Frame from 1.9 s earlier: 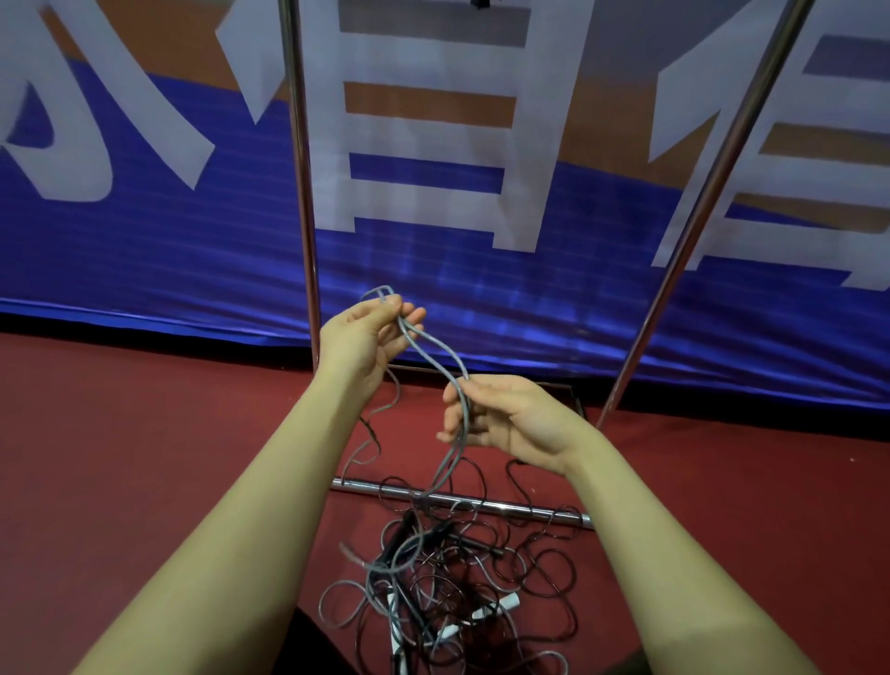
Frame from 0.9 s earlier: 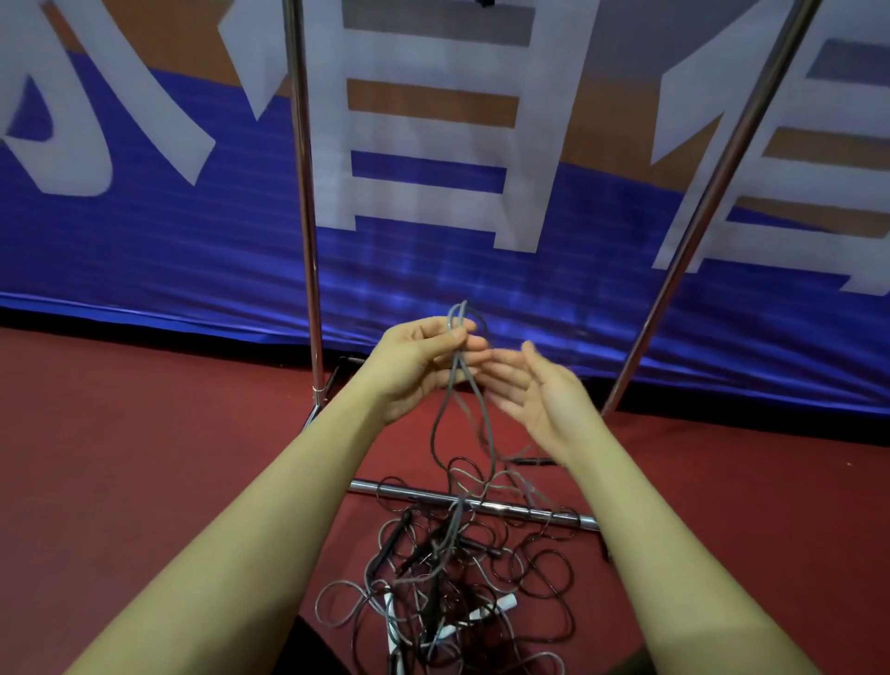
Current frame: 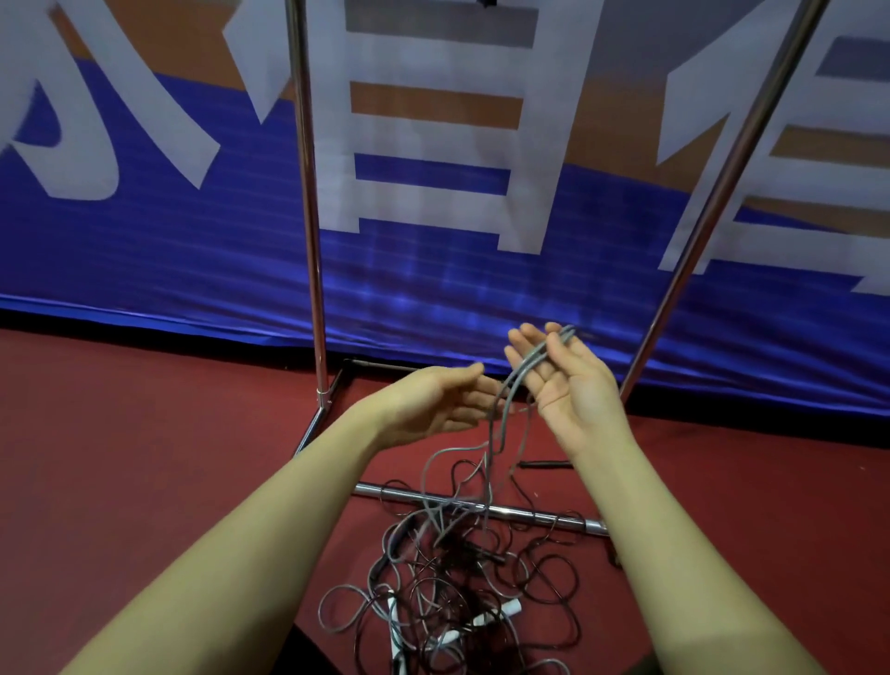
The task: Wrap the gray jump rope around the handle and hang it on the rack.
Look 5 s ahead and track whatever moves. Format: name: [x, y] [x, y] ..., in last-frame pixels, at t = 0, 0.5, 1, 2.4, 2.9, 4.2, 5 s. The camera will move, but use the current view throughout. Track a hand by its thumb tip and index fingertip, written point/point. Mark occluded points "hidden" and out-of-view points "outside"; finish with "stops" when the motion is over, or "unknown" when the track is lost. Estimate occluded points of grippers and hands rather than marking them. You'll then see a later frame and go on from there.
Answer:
gray jump rope with black handles: [503, 401] [490, 404] [463, 401] [451, 431] [476, 425] [491, 416] [451, 395]
left hand: [486, 370]/[510, 392] [504, 378]/[509, 377] [433, 308]/[439, 311] [438, 312]/[443, 314] [443, 325]/[467, 347] [504, 395]/[517, 403] [470, 391]/[469, 392]
right hand: [542, 337]/[541, 328] [553, 335]/[535, 334] [456, 412]/[448, 413] [445, 412]/[441, 402] [483, 368]/[477, 356] [567, 327]/[571, 322] [527, 344]/[503, 343]

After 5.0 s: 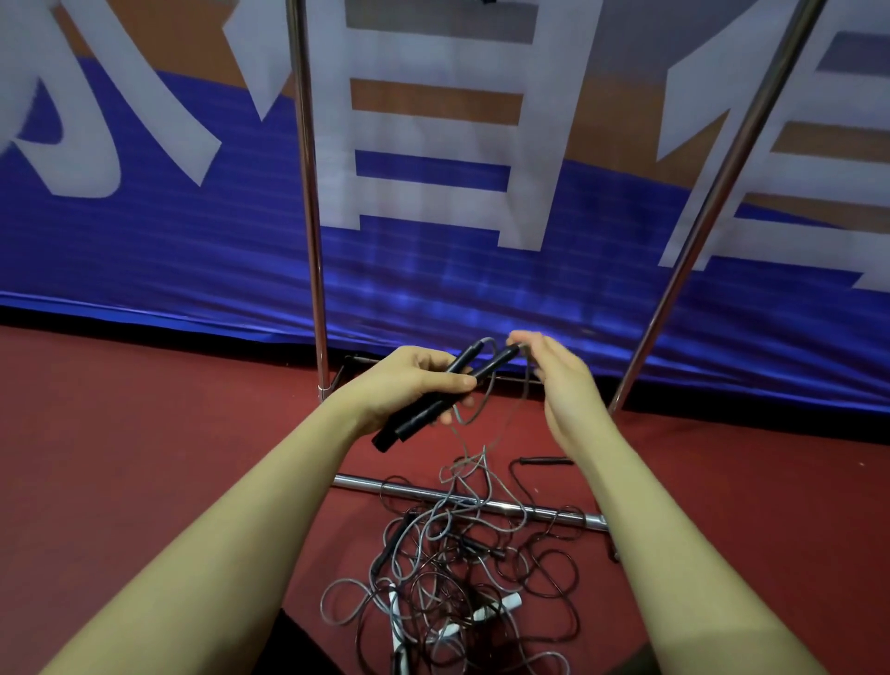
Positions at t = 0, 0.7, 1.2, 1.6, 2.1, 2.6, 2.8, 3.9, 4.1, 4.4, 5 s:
gray jump rope with black handles: [452, 390] [494, 364] [499, 360] [490, 367] [518, 342] [511, 343] [476, 356] [454, 351] [451, 354] [449, 347] [457, 352]
left hand: [471, 386]/[470, 387] [511, 381]/[498, 376] [520, 368]/[501, 368] [508, 378]/[507, 373] [519, 310]/[499, 380] [507, 306]/[471, 362] [512, 301]/[470, 350] [421, 284]/[422, 314] [417, 295]/[414, 326] [412, 291]/[410, 327] [412, 277]/[408, 328]
right hand: [528, 339]/[504, 338] [529, 342]/[531, 349] [527, 341]/[519, 331] [520, 337]/[517, 334] [523, 340]/[515, 325] [517, 339]/[514, 341] [507, 350]/[507, 359] [477, 359]/[500, 386] [486, 358]/[504, 378] [490, 352]/[495, 357] [512, 325]/[490, 360]

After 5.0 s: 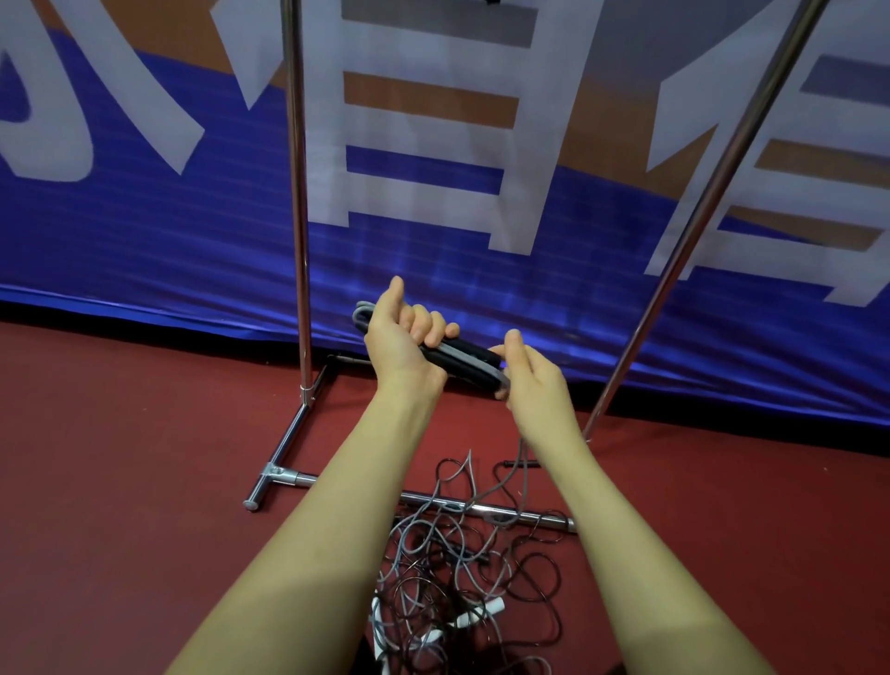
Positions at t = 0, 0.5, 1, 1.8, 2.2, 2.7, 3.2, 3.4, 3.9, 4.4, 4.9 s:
gray jump rope with black handles: [452, 356] [459, 360] [461, 365] [487, 373] [490, 382] [456, 370] [439, 377] [437, 378] [451, 386] [462, 393] [485, 397]
left hand: [407, 279]/[403, 331] [415, 281]/[412, 336] [428, 285]/[418, 341] [483, 311]/[488, 346] [481, 332]/[440, 380] [430, 329]/[402, 359] [415, 329]/[384, 377] [415, 332]/[385, 381] [436, 339]/[395, 387] [457, 345]/[407, 391] [481, 350]/[479, 354]
right hand: [508, 330]/[485, 365] [511, 319]/[480, 357] [501, 323]/[505, 372] [526, 333]/[534, 387] [529, 333]/[534, 386] [495, 367]/[488, 360] [483, 384]/[474, 360] [483, 380]/[470, 361] [499, 373]/[499, 375] [533, 325]/[505, 354] [542, 334]/[492, 367]

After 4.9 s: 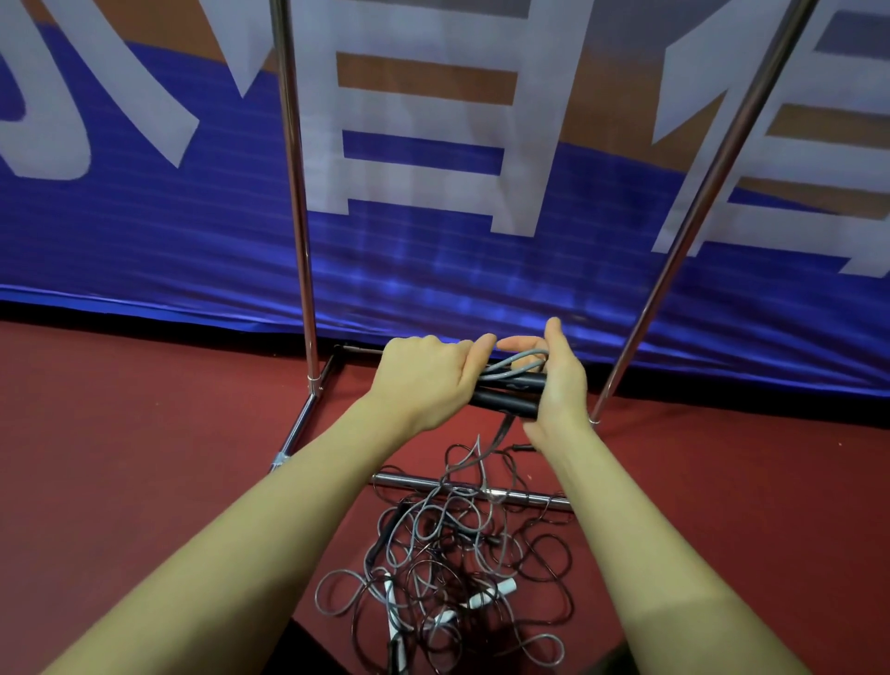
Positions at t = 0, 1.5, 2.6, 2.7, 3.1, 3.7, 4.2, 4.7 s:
gray jump rope with black handles: [489, 380] [475, 381] [496, 376] [496, 376] [477, 339] [437, 337] [463, 385] [494, 404]
left hand: [483, 332]/[482, 337] [467, 331]/[425, 378] [482, 322]/[452, 358] [487, 328]/[449, 362] [443, 283]/[422, 344] [401, 297]/[391, 342] [444, 341]/[413, 380] [471, 341]/[432, 373]
right hand: [546, 315]/[495, 350] [514, 308]/[530, 349] [537, 295]/[529, 337] [534, 294]/[528, 340] [516, 305]/[503, 340] [455, 354]/[443, 398] [475, 355]/[491, 376] [503, 319]/[528, 361]

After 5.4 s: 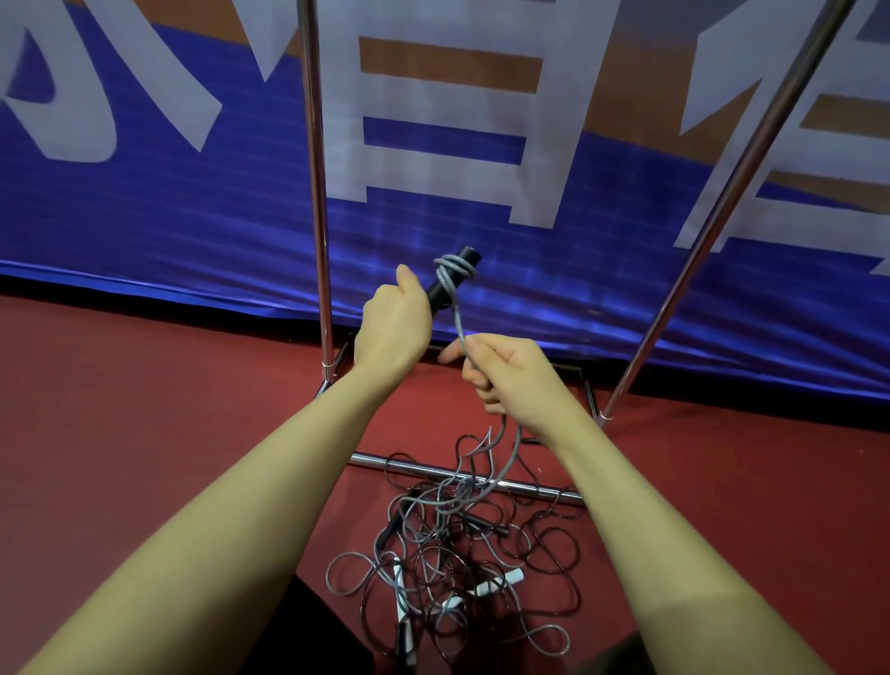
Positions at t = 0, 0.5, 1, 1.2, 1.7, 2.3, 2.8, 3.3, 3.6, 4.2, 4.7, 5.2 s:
gray jump rope with black handles: [445, 285] [447, 324] [489, 398] [501, 404] [491, 346] [451, 320] [475, 378] [518, 410] [500, 357] [459, 312] [459, 368] [502, 408]
left hand: [405, 285]/[408, 298] [399, 294]/[389, 316] [483, 338]/[451, 366] [491, 346]/[461, 370] [466, 294]/[453, 343] [410, 285]/[405, 317] [460, 330]/[443, 339] [489, 345]/[470, 371] [464, 308]/[460, 319] [412, 273]/[403, 290] [442, 319]/[416, 338] [477, 350]/[454, 376]
right hand: [465, 336]/[442, 362] [459, 359]/[455, 382] [500, 336]/[515, 360] [506, 335]/[528, 358] [513, 324]/[502, 351] [466, 357]/[451, 381] [481, 351]/[493, 378] [510, 332]/[527, 356] [500, 320]/[517, 347] [461, 347]/[444, 379] [465, 383]/[465, 398] [496, 352]/[522, 361]

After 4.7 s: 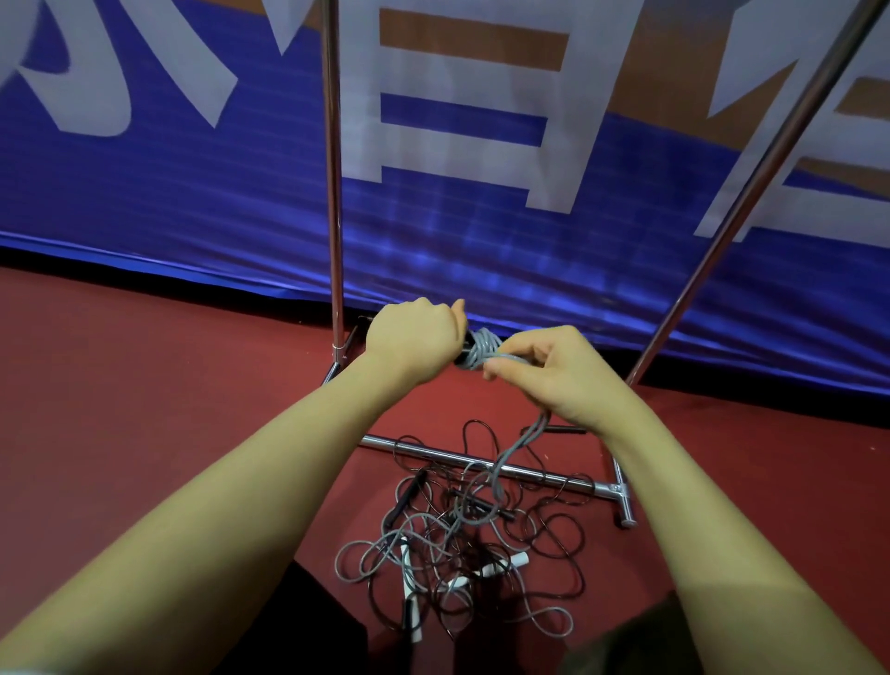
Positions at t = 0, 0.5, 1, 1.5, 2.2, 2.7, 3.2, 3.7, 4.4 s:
gray jump rope with black handles: [476, 349] [518, 391] [506, 318] [460, 293] [503, 359] [499, 368] [503, 360] [499, 354] [501, 394]
left hand: [459, 301]/[430, 320] [495, 331]/[470, 358] [470, 264]/[473, 319] [408, 270]/[402, 268] [488, 311]/[461, 324] [475, 301]/[457, 324] [488, 284]/[462, 311] [476, 276]/[446, 313] [482, 320]/[448, 349]
right hand: [483, 364]/[482, 380] [514, 334]/[540, 343] [519, 316]/[530, 334] [466, 350]/[454, 362] [501, 331]/[511, 337] [495, 329]/[497, 332] [505, 318]/[533, 362] [504, 312]/[526, 358] [511, 309]/[547, 361]

